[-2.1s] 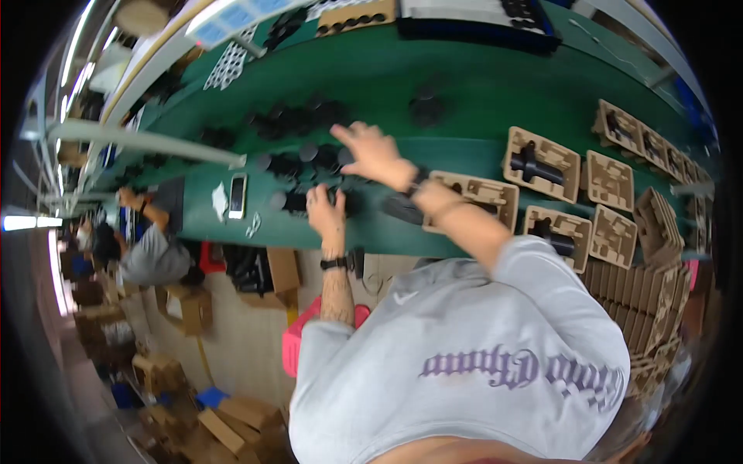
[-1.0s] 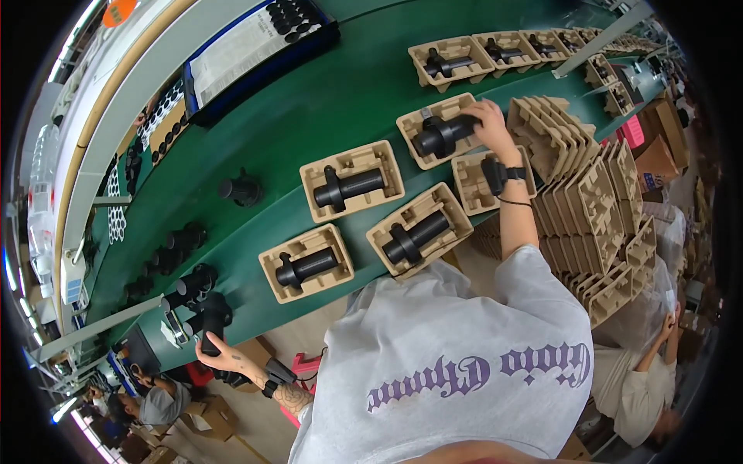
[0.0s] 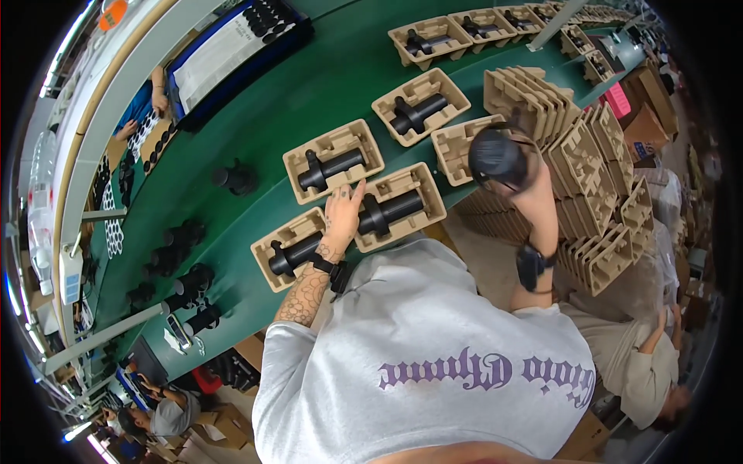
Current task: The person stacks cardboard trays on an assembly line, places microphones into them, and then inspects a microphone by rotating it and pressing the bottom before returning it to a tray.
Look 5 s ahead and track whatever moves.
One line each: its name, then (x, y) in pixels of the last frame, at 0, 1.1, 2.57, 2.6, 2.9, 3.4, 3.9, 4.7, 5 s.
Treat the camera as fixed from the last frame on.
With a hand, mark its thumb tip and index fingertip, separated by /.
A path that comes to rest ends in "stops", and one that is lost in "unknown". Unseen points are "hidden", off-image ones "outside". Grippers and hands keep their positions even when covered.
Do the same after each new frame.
black microphone with ring mount: (502, 159) (465, 156) stops
black microphone with ring mount: (234, 177) (234, 177) (179, 357) (178, 357) (187, 343) (186, 343) (184, 350) (199, 369) (200, 360)
left hand: (350, 205)/(362, 180) (297, 267)/(284, 251) (195, 393)/(164, 393) (195, 393)/(160, 389) (202, 379)/(153, 366) (189, 381)/(147, 356) (198, 391)/(193, 397) (235, 420)/(227, 417) (234, 414)/(228, 410)
right hand: (497, 176)/(507, 138) (234, 167)/(226, 136) (183, 325)/(152, 265) (181, 324)/(154, 266) (172, 272)/(181, 274) (183, 268)/(210, 292) (180, 293)/(166, 271) (177, 301)/(162, 301) (176, 287)/(165, 289)

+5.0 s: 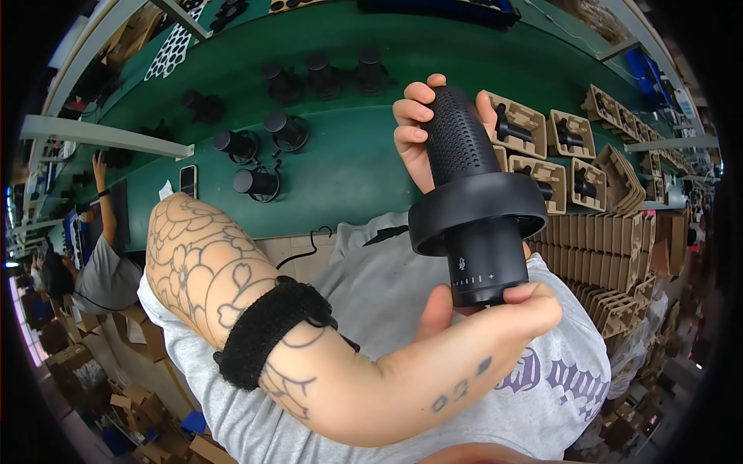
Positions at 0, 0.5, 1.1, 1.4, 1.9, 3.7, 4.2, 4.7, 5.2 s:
black microphone with ring mount: (474, 200) (407, 147) (361, 153) (356, 152) stops
black microphone with ring mount: (370, 72) (370, 72) (382, 74) (422, 74) (607, 156) (649, 196) (642, 183) (447, 98) (405, 128)
left hand: (451, 319)/(462, 305) (400, 181)/(408, 128) (370, 158)/(356, 131) (374, 147)/(348, 124) (583, 196)/(606, 157) (628, 243)/(638, 236) (641, 228)/(643, 220) (662, 333)/(667, 358) (603, 270)/(624, 315)
right hand: (486, 95)/(441, 81) (402, 123)/(407, 108) (383, 83)/(379, 54) (449, 52)/(449, 55) (571, 90)/(545, 97) (624, 130)/(613, 126) (617, 123)/(606, 128) (437, 82)/(445, 68) (396, 134)/(391, 118)

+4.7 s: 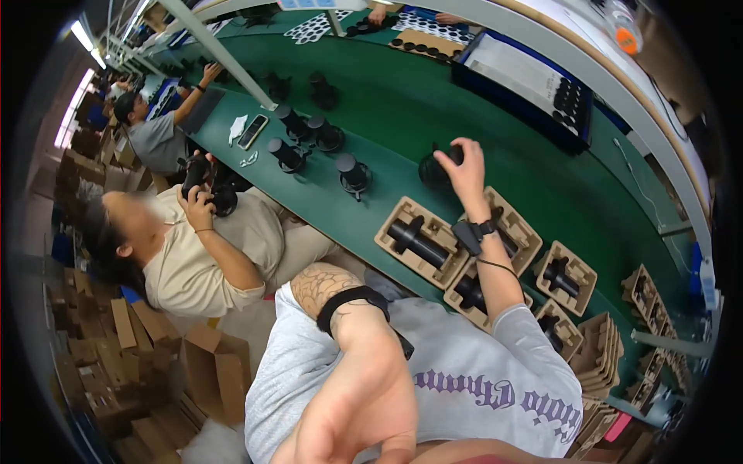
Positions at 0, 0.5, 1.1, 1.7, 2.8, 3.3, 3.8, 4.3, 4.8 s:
black microphone with ring mount: (439, 167) (403, 178) (412, 179) stops
black microphone with ring mount: (322, 92) (322, 92) (335, 110) (303, 105) (249, 176) (291, 286) (306, 352) (313, 354) (323, 354)
black microphone with ring mount: (276, 86) (276, 86) (276, 86) (276, 86) (343, 118) (405, 274) (370, 318) (330, 259) (476, 227)
left hand: outside (310, 255)/(276, 286) (352, 91)/(339, 78) (290, 83)/(275, 73) (283, 97)/(310, 76) (340, 199)/(373, 158) (385, 238)/(418, 212) (377, 253)/(409, 242) (343, 245)/(414, 251)
right hand: (443, 153)/(457, 145) (397, 181)/(401, 167) (466, 179)/(471, 173) (508, 219)/(509, 215) (421, 206)/(440, 158) (427, 311)/(461, 301) (437, 381)/(495, 365) (447, 358)/(503, 338) (506, 326)/(559, 288)

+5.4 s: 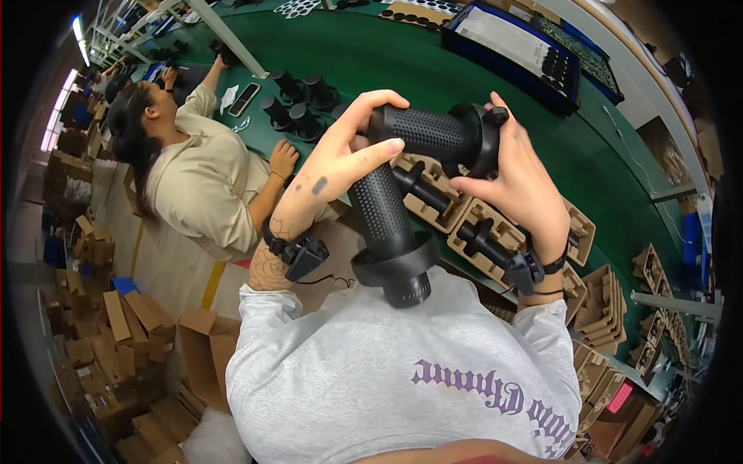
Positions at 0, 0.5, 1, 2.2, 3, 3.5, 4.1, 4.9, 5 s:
black microphone with ring mount: (387, 232) (347, 119) (267, 116) (113, 170) (250, 35) (344, 25) (290, 77) (331, 142) (327, 151)
black microphone with ring mount: (443, 136) (469, 102) (454, 116) (449, 139) stops
left hand: (399, 147)/(399, 105) (333, 38)/(348, 11) (266, 6)/(291, 2) (216, 43)/(222, 37) (211, 52)/(226, 36) (245, 28)/(264, 13) (217, 63)/(228, 57) (323, 136)/(313, 132) (320, 136)/(310, 133)
right hand: (463, 181)/(493, 97) (453, 94)/(471, 81) (442, 120)/(459, 107) (443, 131)/(458, 117) (448, 136)/(469, 113) (457, 137)/(477, 119) (481, 142)/(486, 130) (541, 260)/(549, 258) (550, 264)/(554, 265)

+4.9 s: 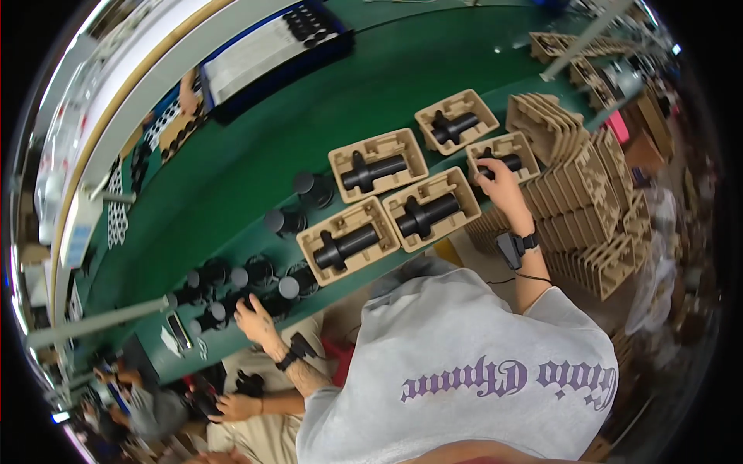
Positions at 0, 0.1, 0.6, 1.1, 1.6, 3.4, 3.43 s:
black microphone with ring mount: (454, 125) (454, 125) (450, 126) (441, 131) (471, 65) (536, 50) (536, 50)
molded cardboard tray: (456, 122) (456, 122) (450, 122) (441, 127) (474, 65) (540, 50) (540, 50)
cardboard tray with microphone: (377, 166) (377, 166) (377, 166) (372, 165) (405, 94) (503, 63) (502, 61)
left hand: (251, 300)/(242, 304) (250, 303)/(241, 306) (347, 211)/(344, 204) (405, 160)/(407, 153) (376, 232)/(366, 235) (383, 249)/(374, 259) (383, 249)/(375, 258)
right hand: (473, 174)/(475, 162) (483, 169)/(484, 163) (408, 153)/(424, 147) (412, 166)/(411, 159) (444, 84)/(450, 78) (501, 65)/(499, 58) (500, 63)/(499, 57)

